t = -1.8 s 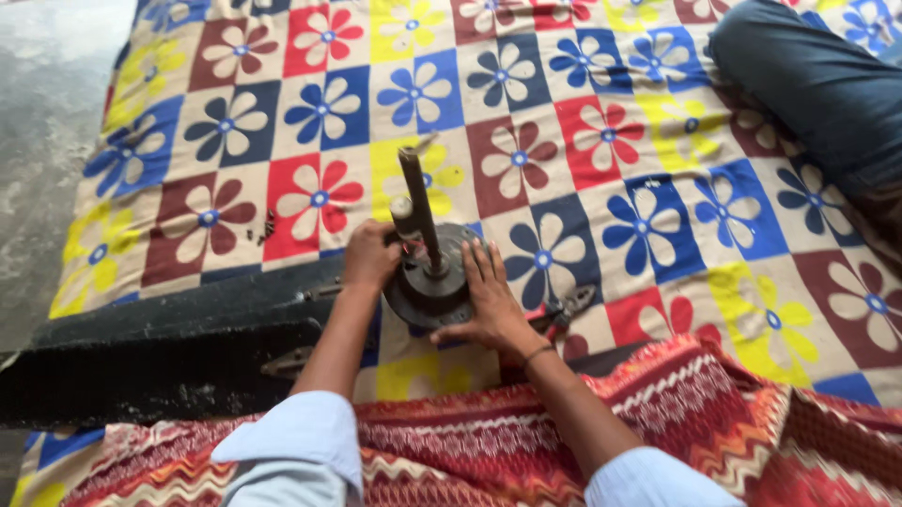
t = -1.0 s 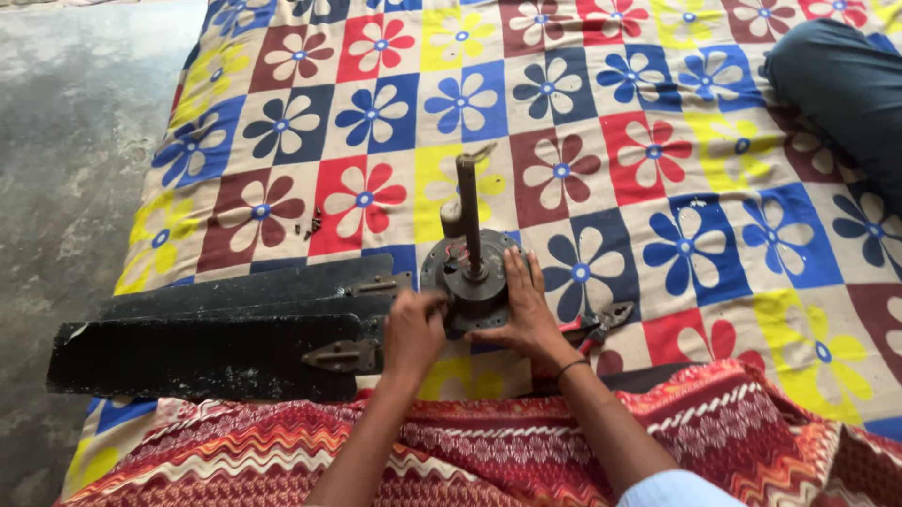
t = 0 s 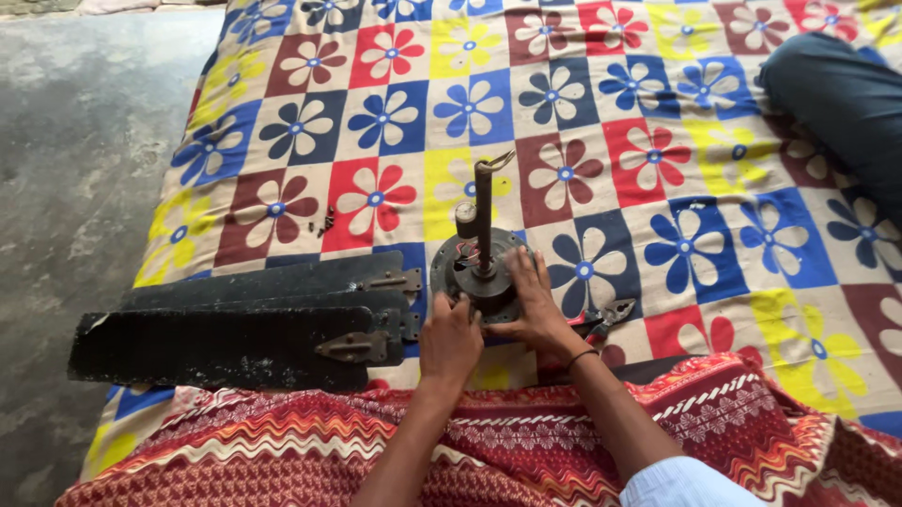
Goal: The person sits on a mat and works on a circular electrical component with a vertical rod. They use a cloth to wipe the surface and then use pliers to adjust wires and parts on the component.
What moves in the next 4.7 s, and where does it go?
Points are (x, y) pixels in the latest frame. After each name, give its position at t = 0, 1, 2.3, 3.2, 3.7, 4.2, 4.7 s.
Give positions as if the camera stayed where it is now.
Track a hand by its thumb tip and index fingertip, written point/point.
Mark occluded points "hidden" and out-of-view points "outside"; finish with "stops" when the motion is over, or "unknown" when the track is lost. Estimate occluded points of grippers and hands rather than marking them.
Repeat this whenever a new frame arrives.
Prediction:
dark round ceiling fan motor with rod: (483, 272) (477, 265) (473, 256) (476, 256) (478, 262) (477, 257) (470, 261)
small dark wiping cloth: (458, 303) (499, 271) (511, 226) (532, 243) (526, 254) (500, 270) (450, 287)
left hand: (476, 318)/(464, 303) (496, 302)/(442, 238) (495, 303)/(439, 229) (485, 291)/(421, 227) (501, 295)/(444, 250) (484, 289)/(457, 265) (434, 294)/(428, 270)
right hand: (490, 331)/(509, 251) (494, 291)/(493, 276) (517, 241)/(518, 223) (528, 258)/(532, 239) (526, 269)/(520, 243) (504, 280)/(517, 257) (467, 296)/(507, 237)

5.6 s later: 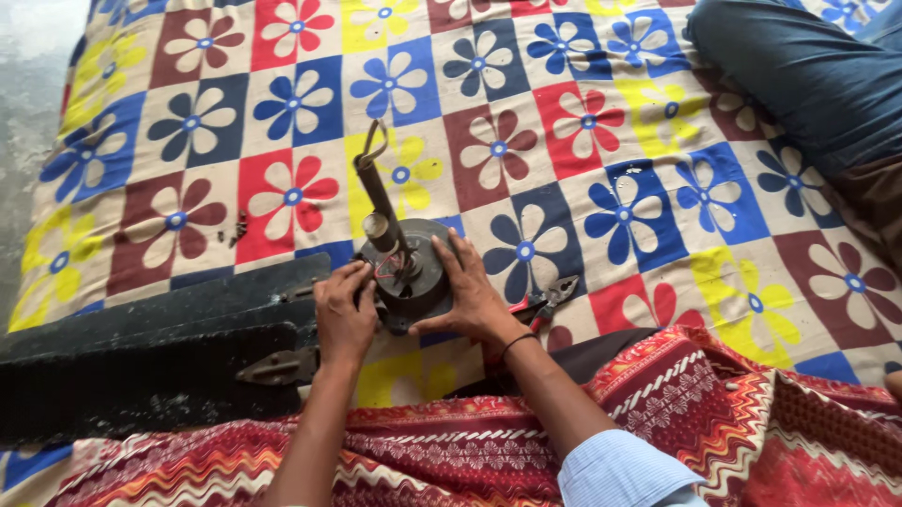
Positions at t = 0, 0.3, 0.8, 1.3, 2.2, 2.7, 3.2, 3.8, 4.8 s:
small dark wiping cloth: (369, 286) (373, 319) (363, 273) (358, 243) (362, 283) (380, 297) (379, 245) (418, 297) (471, 254)
left hand: (371, 285)/(369, 266) (376, 315)/(372, 286) (357, 271)/(360, 257) (364, 239)/(363, 227) (354, 281)/(360, 265) (370, 299)/(375, 282) (378, 239)/(372, 229) (410, 299)/(399, 281) (401, 293)/(386, 252)
right hand: (415, 335)/(435, 237) (414, 333)/(438, 235) (412, 334)/(438, 235) (416, 345)/(429, 241) (408, 342)/(431, 236) (410, 339)/(443, 243) (409, 337)/(448, 242) (433, 324)/(420, 276) (465, 256)/(477, 238)

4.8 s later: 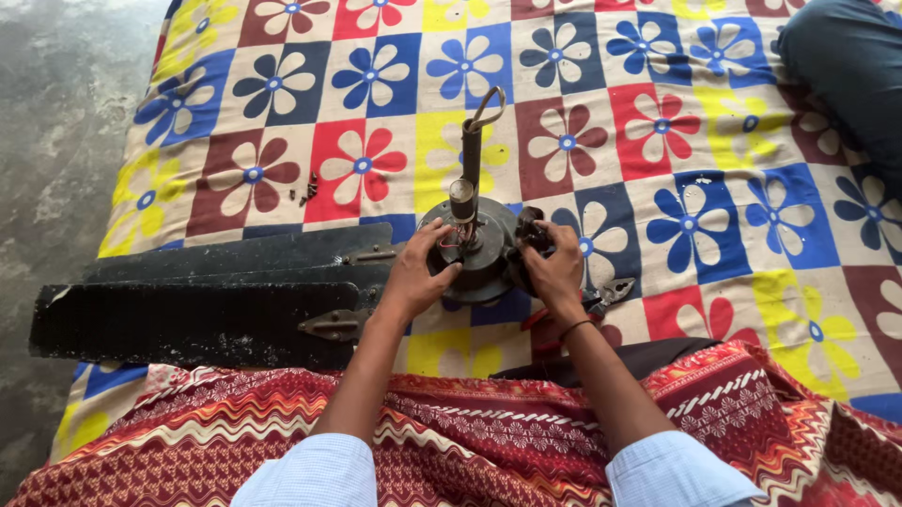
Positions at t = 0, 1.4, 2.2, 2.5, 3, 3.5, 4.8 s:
small dark wiping cloth: (530, 239) (512, 243) (512, 236) (459, 259) (491, 237) (503, 230) (496, 264)
left hand: (459, 268)/(449, 226) (455, 281)/(450, 260) (461, 276)/(427, 225) (453, 278)/(433, 207) (483, 284)/(425, 217) (488, 289)/(425, 210) (479, 287)/(425, 211)
right hand: (524, 240)/(538, 224) (503, 243)/(512, 228) (517, 236)/(511, 223) (468, 283)/(456, 266) (491, 264)/(483, 241) (512, 245)/(509, 222) (500, 273)/(510, 256)

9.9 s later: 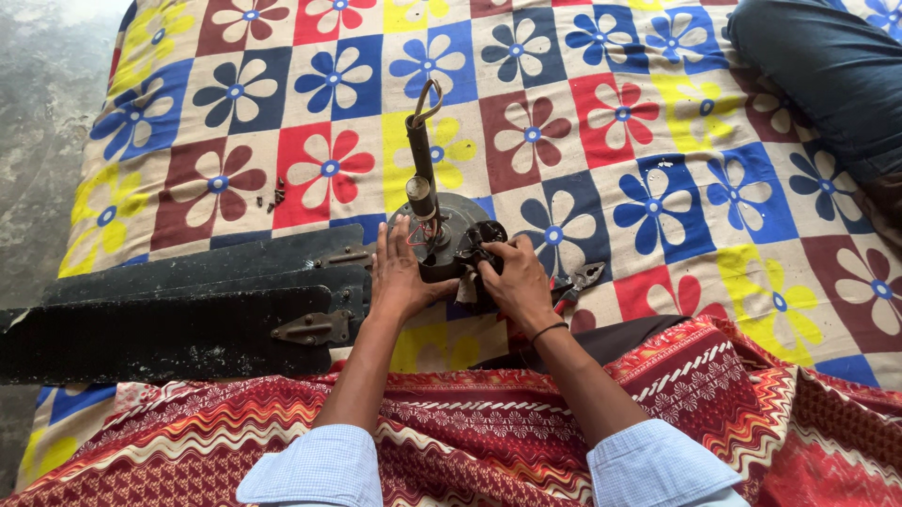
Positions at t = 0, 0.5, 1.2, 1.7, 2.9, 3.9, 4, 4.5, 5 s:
dark round ceiling fan motor with rod: (437, 237) (446, 237) (439, 240) (449, 248) stops
small dark wiping cloth: (481, 248) (493, 225) (490, 233) (493, 253) (479, 243) (508, 240) (506, 241) (501, 237) (492, 232)
left hand: (458, 286)/(402, 215) (454, 314)/(405, 220) (457, 309)/(401, 221) (451, 319)/(397, 227) (437, 312)/(383, 275) (475, 307)/(465, 268) (476, 297)/(465, 259) (468, 290)/(465, 264) (443, 284)/(447, 269)
right hand: (481, 263)/(487, 245) (497, 241)/(494, 218) (498, 246)/(493, 229) (488, 272)/(492, 260) (490, 243)/(485, 230) (510, 247)/(517, 229) (505, 248)/(508, 235) (495, 249)/(502, 231) (505, 236)/(496, 229)

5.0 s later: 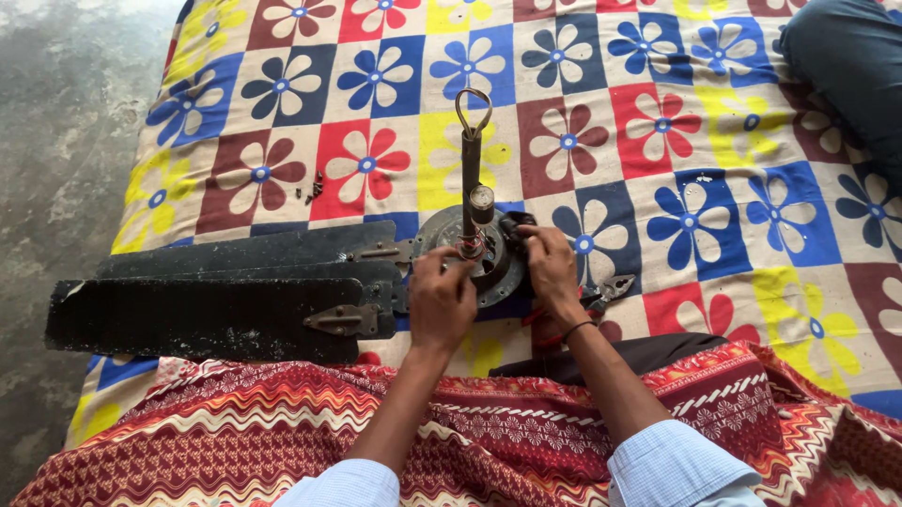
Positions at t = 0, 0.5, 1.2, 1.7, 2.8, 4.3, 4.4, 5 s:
small dark wiping cloth: (516, 232) (509, 242) (500, 235) (513, 231) (516, 261) (513, 242) (517, 248) (469, 317)
left hand: (464, 281)/(469, 267) (492, 294)/(437, 229) (477, 283)/(442, 214) (477, 289)/(439, 214) (491, 289)/(434, 216) (483, 285)/(436, 208) (482, 282)/(435, 205) (435, 264)/(430, 251)
right hand: (528, 238)/(520, 230) (501, 252)/(503, 232) (497, 260)/(501, 230) (506, 251)/(508, 228) (506, 281)/(508, 262) (508, 251)/(516, 227) (513, 258)/(521, 235) (465, 291)/(447, 289)

